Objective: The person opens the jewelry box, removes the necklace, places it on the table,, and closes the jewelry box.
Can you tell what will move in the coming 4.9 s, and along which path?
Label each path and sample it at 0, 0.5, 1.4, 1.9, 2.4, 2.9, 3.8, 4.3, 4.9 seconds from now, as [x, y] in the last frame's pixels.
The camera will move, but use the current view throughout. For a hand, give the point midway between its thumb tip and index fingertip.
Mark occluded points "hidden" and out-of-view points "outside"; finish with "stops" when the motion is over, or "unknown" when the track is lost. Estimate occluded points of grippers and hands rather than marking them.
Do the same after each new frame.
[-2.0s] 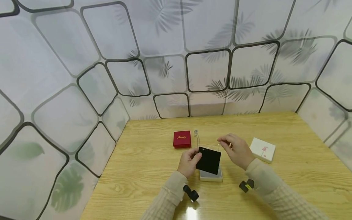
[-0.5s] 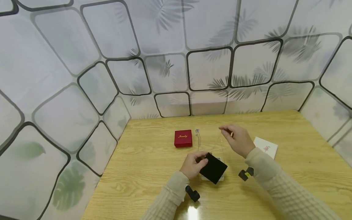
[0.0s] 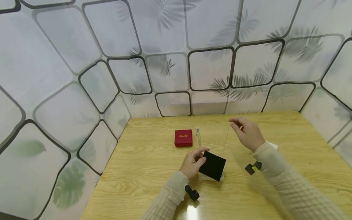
thin pendant necklace: [227, 134] [234, 129] [240, 129] [242, 126] [235, 130] [241, 117] [241, 112] [241, 122] [240, 136]
left hand: [207, 153] [206, 152] [210, 158] [214, 165] [213, 166] stops
right hand: [230, 123] [239, 115] [250, 107] [243, 111] [242, 109] [244, 99] [244, 99] [243, 110] [244, 131]

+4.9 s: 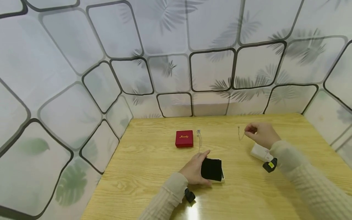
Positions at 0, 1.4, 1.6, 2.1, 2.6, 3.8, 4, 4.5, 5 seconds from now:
thin pendant necklace: [241, 137] [241, 145] stops
right hand: [244, 133] [245, 161] [245, 164] [243, 164] [239, 158] [214, 172] stops

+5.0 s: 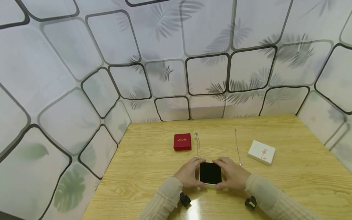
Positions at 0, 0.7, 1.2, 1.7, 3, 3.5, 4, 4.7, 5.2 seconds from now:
right hand: [213, 173] [213, 173] [214, 172] [214, 172] [216, 171] [230, 157] [258, 148] [267, 154] [266, 155]

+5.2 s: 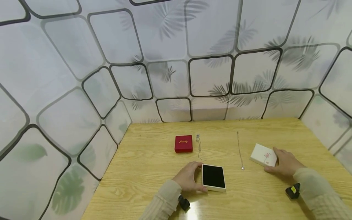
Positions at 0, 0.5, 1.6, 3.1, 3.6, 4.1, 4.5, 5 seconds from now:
white jewelry box base: [214, 178] [214, 178] hidden [213, 186] [213, 187] stops
white box lid with pink flower: [264, 156] [260, 154] [227, 162] [215, 174] stops
right hand: [269, 159] [263, 156] [231, 165] [219, 174] stops

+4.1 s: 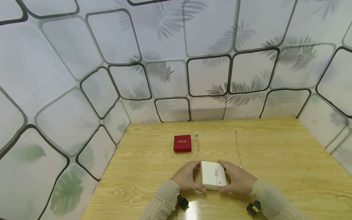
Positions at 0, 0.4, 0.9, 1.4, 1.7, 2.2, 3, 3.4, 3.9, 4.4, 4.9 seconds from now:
white jewelry box base: [212, 187] [212, 187] [212, 188] [213, 188] [213, 188] [212, 187] [214, 187] [215, 182] [220, 171] [223, 161] [225, 154]
white box lid with pink flower: [213, 175] [213, 176] [213, 176] [213, 177] [213, 177] [213, 177] [214, 177] [215, 171] [220, 161] [223, 151] [225, 145]
left hand: [205, 175] [205, 173] [205, 175] [205, 176] [205, 176] [205, 177] [204, 177] [206, 170] [210, 161] [215, 153] [217, 147]
right hand: [218, 174] [218, 174] [217, 175] [216, 175] [216, 176] [216, 176] [220, 175] [221, 170] [226, 160] [229, 152] [231, 146]

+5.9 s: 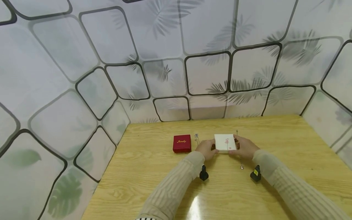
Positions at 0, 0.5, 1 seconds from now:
left hand: [218, 145] [215, 144] [198, 146]
right hand: [230, 143] [231, 143] [241, 144]

